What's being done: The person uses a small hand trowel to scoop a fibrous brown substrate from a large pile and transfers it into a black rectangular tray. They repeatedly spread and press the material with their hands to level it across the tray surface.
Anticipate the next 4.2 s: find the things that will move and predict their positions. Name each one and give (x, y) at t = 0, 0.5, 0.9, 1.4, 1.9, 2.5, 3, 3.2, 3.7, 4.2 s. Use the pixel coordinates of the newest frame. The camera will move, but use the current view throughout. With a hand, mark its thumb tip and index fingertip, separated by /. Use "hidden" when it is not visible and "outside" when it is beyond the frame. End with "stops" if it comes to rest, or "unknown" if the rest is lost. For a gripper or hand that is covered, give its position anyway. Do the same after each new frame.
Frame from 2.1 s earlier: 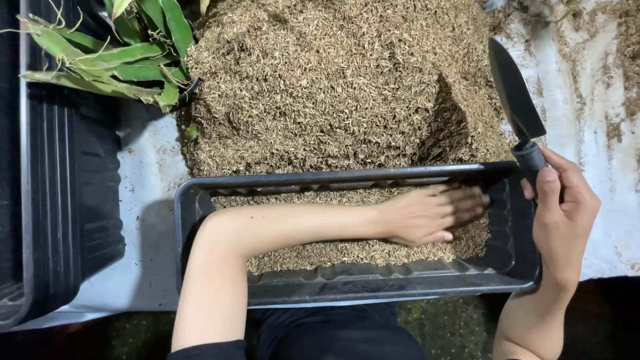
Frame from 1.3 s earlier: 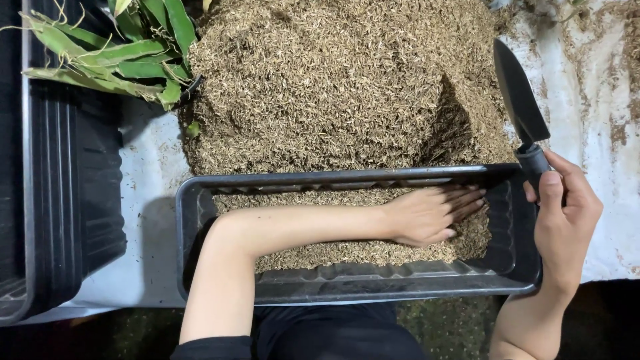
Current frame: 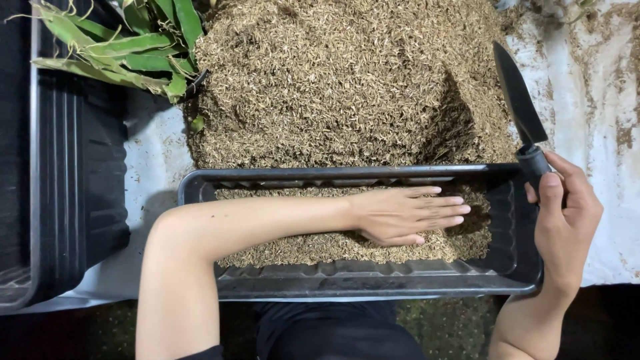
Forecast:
small black hand trowel: (528, 130) (527, 129) (526, 129) (523, 129) (346, 231) (305, 247) (366, 200) (397, 178) (431, 150) (447, 57)
left hand: (425, 244)/(461, 220) (395, 238)/(424, 213) (397, 254)/(430, 229) (397, 250)/(429, 225) (377, 242)/(430, 200) (399, 241)/(430, 238) (397, 257)/(431, 240) (370, 256)/(404, 230) (362, 246)/(392, 213) (361, 245)/(389, 212)
right hand: (551, 172)/(545, 153) (552, 171)/(546, 153) (551, 171)/(543, 153) (553, 177)/(543, 160) (412, 263)/(400, 224) (367, 271)/(346, 233) (422, 233)/(416, 196) (447, 218)/(445, 179) (467, 188)/(467, 157) (483, 106)/(496, 70)

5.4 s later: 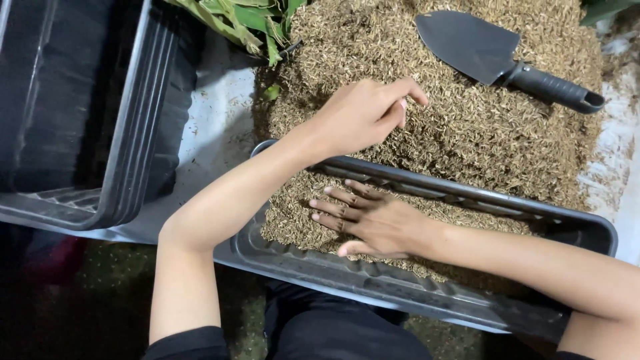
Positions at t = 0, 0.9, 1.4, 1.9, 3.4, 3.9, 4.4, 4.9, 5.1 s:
left hand: (398, 112)/(423, 108) (399, 120)/(421, 117) (398, 120)/(421, 116) (401, 124)/(423, 121) (400, 121)/(425, 120) (402, 122)/(426, 120) stops
right hand: (336, 257)/(314, 215) (290, 265)/(270, 230) (292, 265)/(273, 227) (296, 265)/(268, 224) (311, 234)/(287, 200) (288, 235)/(279, 196) (298, 251)/(268, 234) (318, 250)/(284, 227) (327, 249)/(297, 227)

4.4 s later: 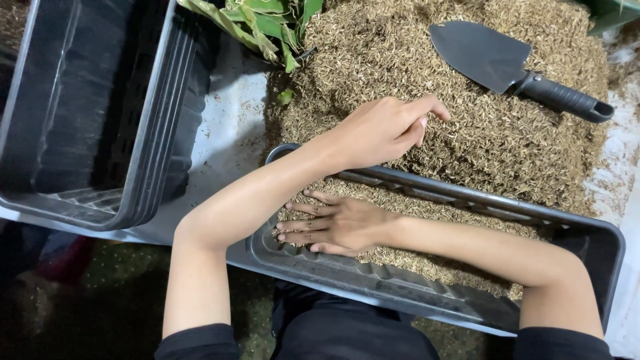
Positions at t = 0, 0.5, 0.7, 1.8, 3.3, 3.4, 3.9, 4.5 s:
small black hand trowel: (509, 71) (509, 71) (509, 71) (509, 71) (509, 71) (509, 71) (527, 72) outside
left hand: (416, 130)/(443, 125) (418, 131)/(443, 126) (418, 130)/(445, 125) (420, 131)/(446, 126) (473, 284)/(508, 269) (476, 287)/(515, 275) (484, 289)/(532, 291) (443, 217)/(467, 221)
right hand: (314, 253)/(284, 237) (334, 253)/(300, 230) (342, 251)/(312, 230) (400, 253)/(370, 224) (578, 153)/(572, 149) (575, 124)/(589, 99) (568, 89)/(587, 78) outside

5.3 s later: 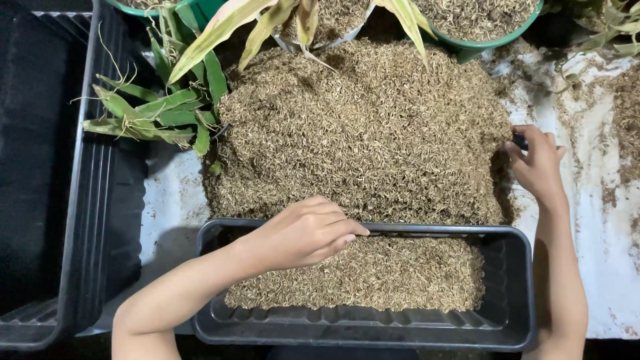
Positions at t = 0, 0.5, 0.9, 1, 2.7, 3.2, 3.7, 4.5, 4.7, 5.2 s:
small black hand trowel: (514, 139) (531, 128) (514, 146) (504, 152) hidden (499, 157) (508, 155) (526, 141) (529, 144) (471, 222)
left hand: (352, 239)/(365, 231) (340, 223)/(357, 213) (331, 201)/(350, 184) (328, 197)/(345, 179) (341, 226)/(344, 217) (329, 227)/(328, 227) (329, 229)/(335, 227) (332, 224)/(346, 219) (331, 221)/(344, 216) (325, 212)/(338, 206)
right hand: (508, 146)/(511, 134) (542, 142)/(550, 127) (533, 162)/(543, 143) (525, 172)/(534, 151) unknown

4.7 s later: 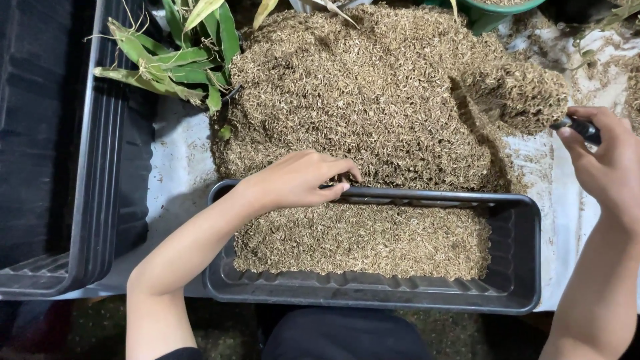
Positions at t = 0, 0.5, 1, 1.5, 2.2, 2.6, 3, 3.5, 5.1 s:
small black hand trowel: (545, 116) (485, 191) (428, 226) (469, 172) (512, 115) (523, 114) (529, 106) (540, 103) (531, 145)
left hand: (346, 185)/(358, 181) (340, 175)/(352, 171) (341, 175)/(354, 173) (340, 178)/(352, 177) (342, 182)/(353, 182) (341, 182)/(352, 182) (342, 184)/(351, 187) (340, 181)/(353, 179) (339, 174)/(351, 171)
right hand: (562, 129)/(572, 111) (514, 212)/(515, 186) (474, 229)/(456, 220) unknown

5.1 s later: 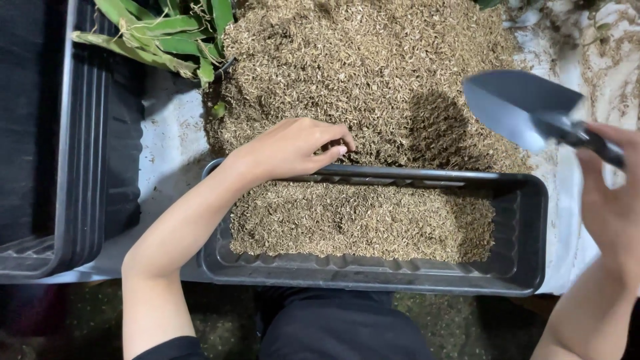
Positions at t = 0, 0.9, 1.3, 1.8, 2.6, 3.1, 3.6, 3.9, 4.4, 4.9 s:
small black hand trowel: (545, 120) (417, 55) stops
left hand: (341, 150)/(353, 148) (313, 104)/(334, 99) (313, 104)/(331, 103) (315, 106)/(333, 104) (317, 107)/(334, 103) (317, 105)/(335, 103) (323, 109)/(338, 104) stops
right hand: (572, 134)/(580, 112) (304, 275)/(273, 238) (262, 261)/(243, 215) (257, 287)/(233, 251) (285, 261)/(279, 217) (313, 270)/(291, 235) (351, 285)/(318, 242) (349, 282)/(318, 243) (363, 257)/(334, 215) (392, 277)/(366, 237)

